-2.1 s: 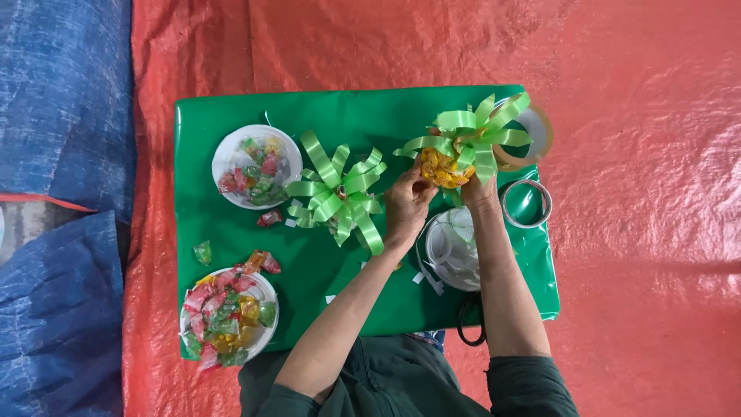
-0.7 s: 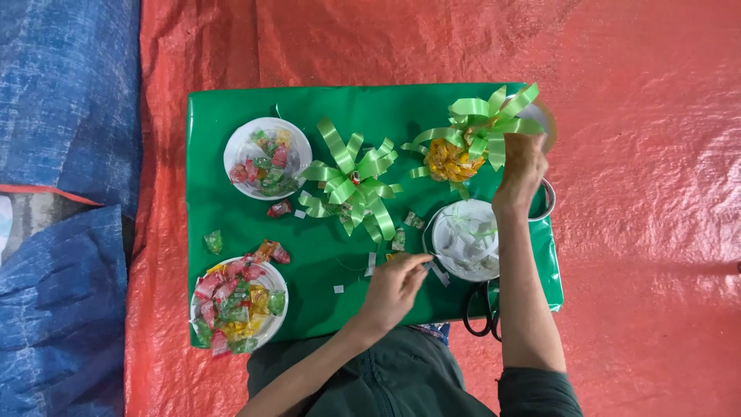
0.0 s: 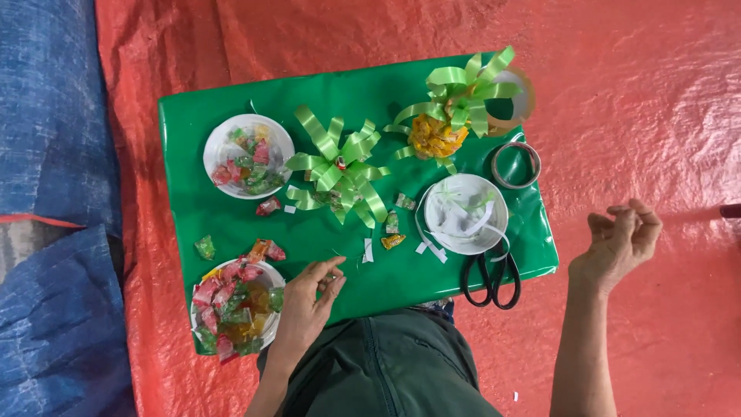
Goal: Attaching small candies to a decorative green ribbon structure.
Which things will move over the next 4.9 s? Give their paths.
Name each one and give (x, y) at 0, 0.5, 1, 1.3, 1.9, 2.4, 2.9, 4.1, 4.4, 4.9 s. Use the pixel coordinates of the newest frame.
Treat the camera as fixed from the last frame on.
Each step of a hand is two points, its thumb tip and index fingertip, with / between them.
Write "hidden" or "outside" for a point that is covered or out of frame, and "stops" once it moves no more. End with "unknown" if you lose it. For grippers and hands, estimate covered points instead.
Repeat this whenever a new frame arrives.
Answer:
short green ribbon scrap: (449, 198) (449, 198) (453, 186) (475, 182) (504, 185) (494, 189) (459, 188) hidden hidden hidden
left hand: (345, 282)/(346, 261) (343, 281)/(344, 257) (360, 279)/(360, 255) (393, 284)/(397, 259) (487, 218)/(464, 185) (463, 213)/(467, 208) (448, 208)/(457, 202) (349, 267)/(352, 254) (357, 262)/(357, 248) (398, 236)/(391, 235)
right hand: (628, 210)/(632, 206) (454, 216)/(463, 199) (463, 210)/(467, 203) (476, 209)/(481, 203) (482, 196)/(492, 198) (490, 190)/(495, 196) (484, 186)/(483, 185) (410, 213)/(415, 203) (421, 210)/(424, 200) (416, 224)/(417, 211)

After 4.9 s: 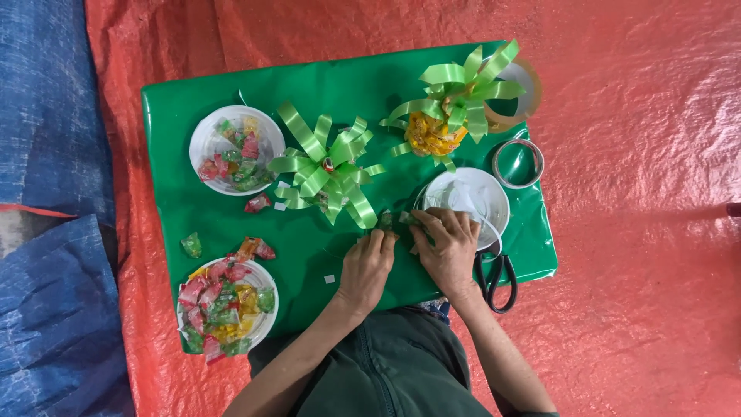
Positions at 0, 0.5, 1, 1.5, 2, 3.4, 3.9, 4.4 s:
yellow wrapped candy: (382, 243) (376, 247) (406, 252) (415, 250) (416, 248) (413, 154) hidden hidden
left hand: (393, 237)/(386, 236) (374, 253)/(377, 244) (400, 261)/(404, 241) (408, 261)/(412, 242) (423, 259)/(415, 232) (417, 157)/(409, 148) (422, 150)/(413, 147) (426, 147)/(417, 149)
right hand: (412, 226)/(413, 213) (421, 221)/(416, 216) (446, 235)/(434, 232) (416, 259)/(419, 250) (422, 248)/(419, 242) (481, 103)/(466, 97) (527, 142)/(507, 133) (553, 149)/(527, 138)

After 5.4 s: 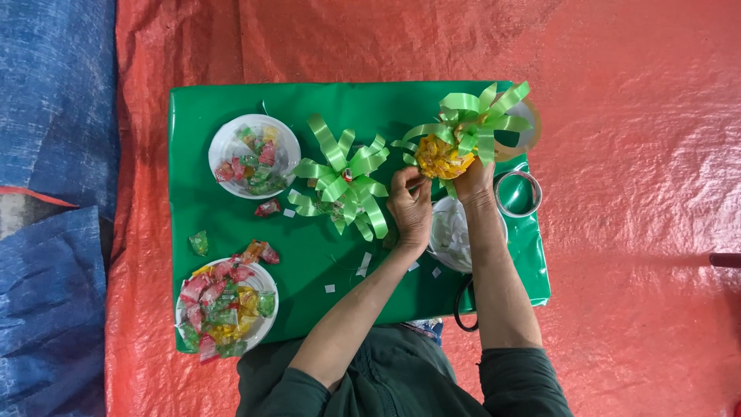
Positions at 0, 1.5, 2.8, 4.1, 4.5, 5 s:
green candy pineapple with green ribbon leaves: (345, 183) (345, 183) (345, 183) (376, 173) stops
left hand: (431, 175)/(420, 170) (415, 175)/(417, 157) (308, 258)/(293, 232) (359, 205)/(345, 158) (358, 209)/(345, 168) (330, 210)/(319, 171)
right hand: (503, 126)/(473, 111) (495, 143)/(472, 116) (427, 243)/(427, 228) (377, 214)/(397, 197) (383, 209)/(399, 201) (441, 232)/(445, 223)

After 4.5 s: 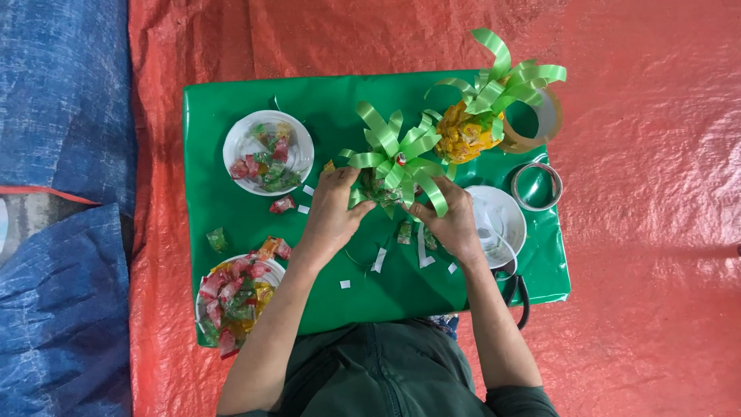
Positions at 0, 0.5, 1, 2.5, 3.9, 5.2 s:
green wrapped candy: (404, 233) (404, 233) (401, 237) (380, 259) (368, 261) (331, 241)
green wrapped candy: (430, 239) (430, 239) (430, 239) (430, 239) (430, 239) (431, 254)
long white tape backing strip: (421, 244) (421, 244) (421, 244) (421, 244) (488, 228) hidden
left hand: (373, 203)/(360, 162) (347, 205)/(335, 166) (339, 243)/(336, 218) (382, 266)/(382, 250) (372, 274)/(369, 255) (332, 248)/(327, 234)
right hand: (399, 204)/(416, 195) (459, 227)/(463, 218) (398, 244)/(406, 232) (492, 224)/(502, 205) (511, 213)/(501, 203) (429, 264)/(429, 258)

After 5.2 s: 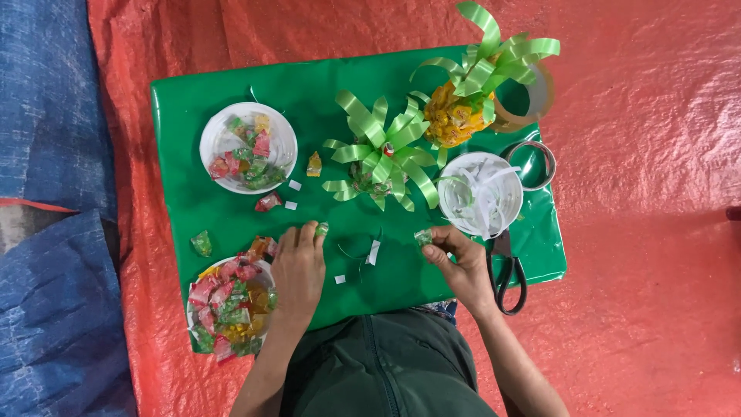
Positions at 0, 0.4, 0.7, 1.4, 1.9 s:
green wrapped candy: (424, 237) (384, 270) (319, 260) stops
short white tape backing strip: (373, 251) (373, 251) (373, 251) (498, 187) hidden
left hand: (322, 237)/(316, 223) (387, 277)/(383, 266) (312, 265)/(311, 255) (307, 259)/(308, 250) (309, 257)/(308, 248)
right hand: (422, 248)/(422, 242) (390, 281)/(394, 268) (399, 255)/(397, 243) (499, 196)/(506, 180) (520, 181)/(522, 175)

